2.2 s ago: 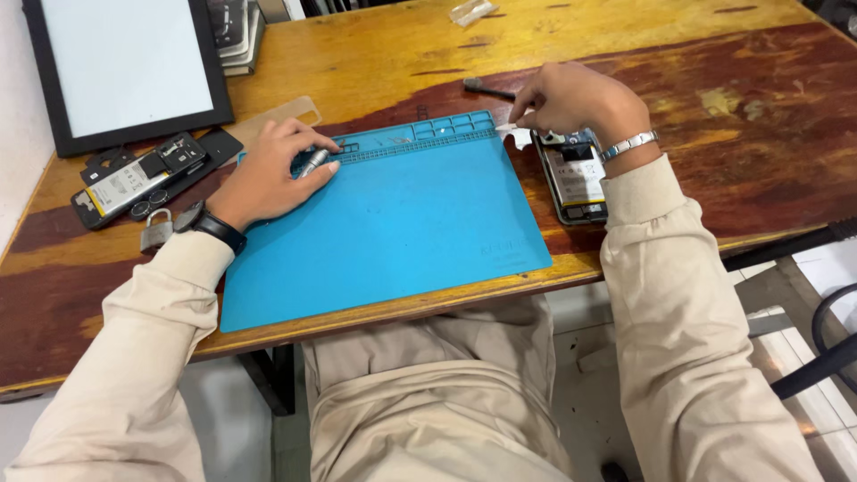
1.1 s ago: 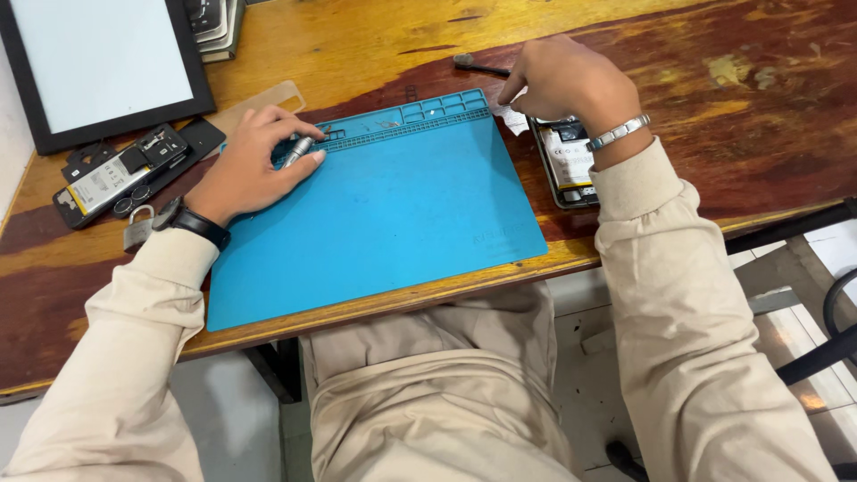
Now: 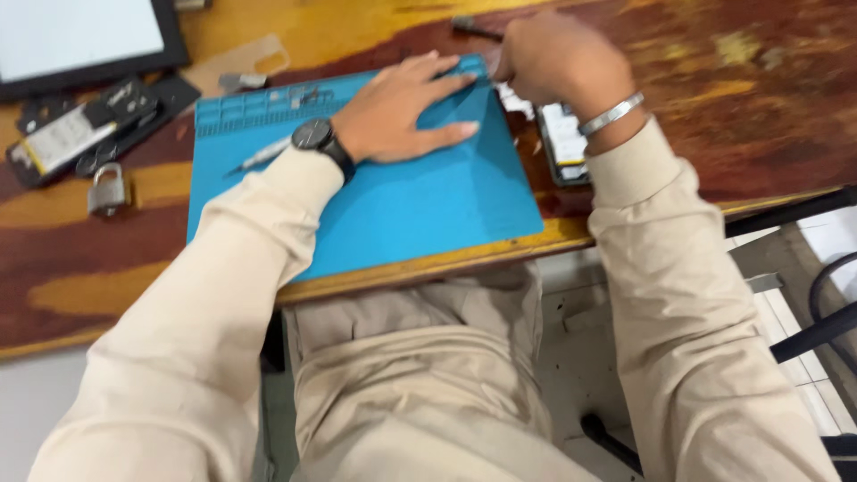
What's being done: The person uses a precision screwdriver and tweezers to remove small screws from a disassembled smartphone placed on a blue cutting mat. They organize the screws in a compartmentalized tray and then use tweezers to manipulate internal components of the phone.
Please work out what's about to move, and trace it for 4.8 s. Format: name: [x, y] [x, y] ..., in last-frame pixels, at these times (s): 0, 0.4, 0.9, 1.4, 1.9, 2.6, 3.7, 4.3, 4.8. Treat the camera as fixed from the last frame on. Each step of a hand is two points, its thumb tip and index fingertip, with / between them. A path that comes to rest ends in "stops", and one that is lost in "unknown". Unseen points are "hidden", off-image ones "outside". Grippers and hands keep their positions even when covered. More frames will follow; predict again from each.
right hand: [525, 78]/[508, 83] [538, 76]/[501, 78] [541, 71]/[491, 68] [528, 73]/[493, 72] [531, 75]/[488, 74] [529, 81]/[522, 79] [514, 89]/[505, 86] [503, 73]/[514, 67] [496, 80]/[507, 75]

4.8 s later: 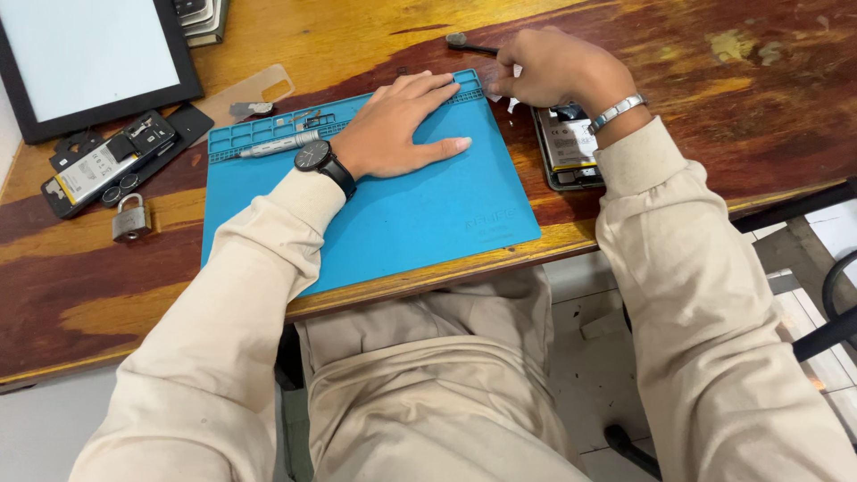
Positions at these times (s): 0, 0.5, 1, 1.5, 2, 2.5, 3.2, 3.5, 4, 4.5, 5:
silver precision screwdriver: [276, 145] [276, 145] [265, 132] [253, 119] [192, 124] [201, 126] [197, 125] [198, 125] [182, 125] [200, 122] [278, 135]
thin blue pry tool with metal tips: hidden hidden hidden [392, 116] [357, 132] [323, 134] [272, 137] [346, 128] [432, 104] [401, 119] [400, 112]
left hand: [461, 148]/[454, 86] [460, 146]/[444, 77] [318, 130]/[303, 112] [257, 124]/[252, 115] [231, 156]/[203, 123] [238, 145]/[217, 121] [238, 142]/[218, 130] [238, 140]/[219, 127] [229, 143]/[210, 135] [245, 129]/[217, 135] [319, 161]/[283, 137]
right hand: [494, 91]/[505, 86] [498, 84]/[503, 77] [459, 86]/[468, 79] [398, 117]/[401, 107] [352, 135]/[362, 124] [267, 154]/[277, 147] [275, 144]/[261, 136] [348, 137]/[331, 128] [425, 118]/[409, 106] [410, 121]/[401, 113] [406, 117]/[395, 114]

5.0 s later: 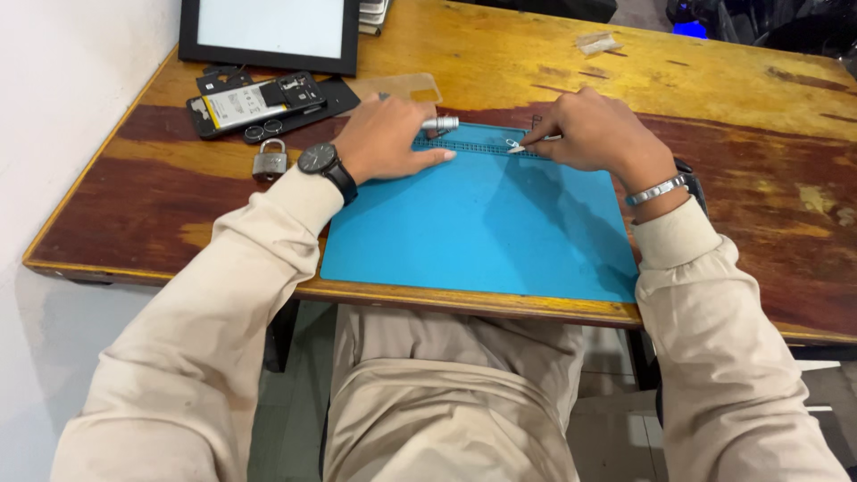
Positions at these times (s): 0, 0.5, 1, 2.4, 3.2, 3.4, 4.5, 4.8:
silver precision screwdriver: [433, 125] [438, 130] [435, 128] [438, 134] [434, 136] [437, 145] [443, 133] [445, 133]
thin blue pry tool with metal tips: [533, 145] [526, 139] [523, 148] [517, 151] [515, 151] [511, 153] stops
left hand: [449, 158]/[423, 127] [455, 153]/[437, 125] [453, 152]/[436, 125] [451, 158]/[436, 133] [456, 145]/[445, 138] [456, 156]/[450, 140] [458, 141]/[449, 133] [459, 136]/[448, 136]
right hand: [537, 150]/[527, 144] [539, 136]/[533, 136] [533, 152]/[524, 142] [524, 155]/[516, 149] [516, 157]/[506, 145] [514, 158]/[508, 149] [511, 156]/[509, 150] [499, 153]/[494, 144]

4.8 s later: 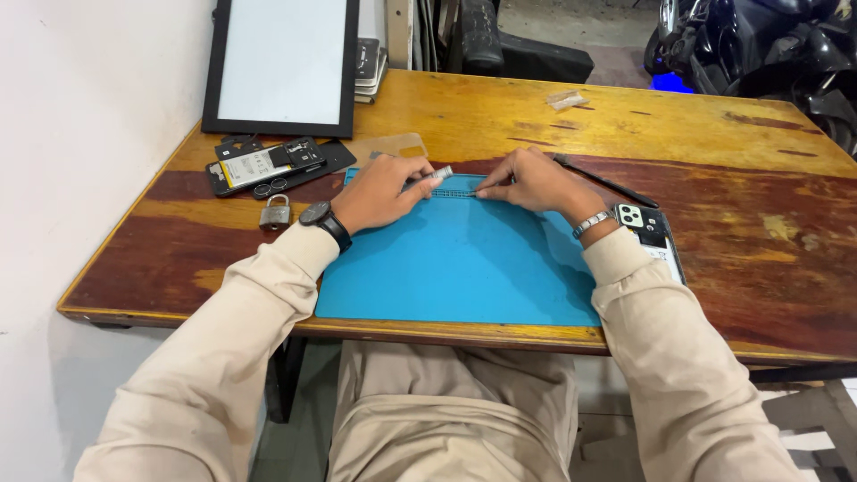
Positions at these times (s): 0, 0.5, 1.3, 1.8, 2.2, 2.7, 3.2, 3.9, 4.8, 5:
silver precision screwdriver: [427, 179] [426, 179] [428, 179] [425, 176] [425, 175] [439, 215] [421, 159] [411, 173] [402, 171] [404, 171]
thin blue pry tool with metal tips: [487, 189] [482, 176] [475, 185] [471, 190] [470, 189] [467, 186] [464, 179] hidden [457, 185] [459, 183]
left hand: [439, 181]/[431, 182] [437, 183]/[429, 186] [438, 178]/[432, 186] [437, 174]/[434, 184] [436, 175]/[432, 183] [442, 217]/[430, 200] [421, 153]/[411, 163] [434, 198]/[415, 174] [421, 194]/[405, 168] [422, 192]/[411, 181]
right hand: [479, 194]/[474, 186] [479, 185]/[478, 179] [490, 186]/[482, 186] [475, 189]/[483, 187] [474, 194]/[481, 190] [474, 188]/[478, 184] [467, 184]/[473, 180] [474, 176]/[481, 182] [463, 187]/[470, 183] [464, 186]/[470, 184]

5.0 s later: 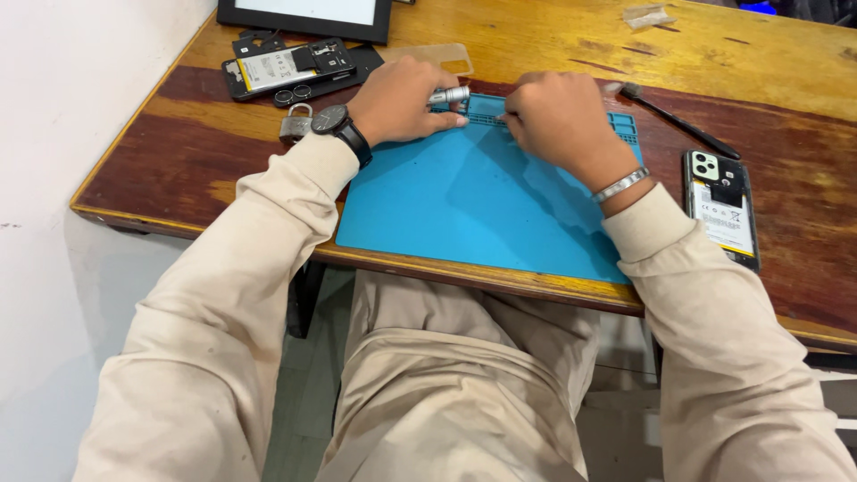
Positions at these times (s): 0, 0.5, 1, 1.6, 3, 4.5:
thin blue pry tool with metal tips: [505, 116] [504, 111] hidden hidden [558, 47] hidden
right hand: [511, 120]/[517, 118] [510, 113]/[515, 113] [507, 109]/[516, 114] [502, 112]/[505, 112] [502, 102]/[504, 113] [587, 92]/[594, 75]

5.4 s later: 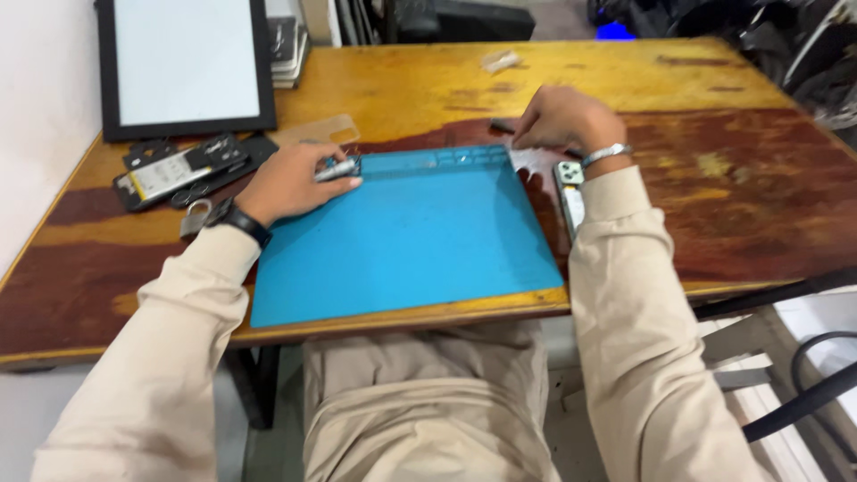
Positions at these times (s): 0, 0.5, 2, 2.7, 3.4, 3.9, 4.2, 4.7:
thin blue pry tool with metal tips: hidden [499, 87] [489, 106] [482, 99] [484, 107] [514, 83] [516, 90] [504, 108]
right hand: [524, 148]/[523, 135] [511, 66]/[490, 56] [488, 134]/[500, 132] [480, 122]/[496, 124] [483, 128]/[499, 135] [502, 108]/[514, 128] [500, 118]/[504, 124] [498, 138]/[498, 137]

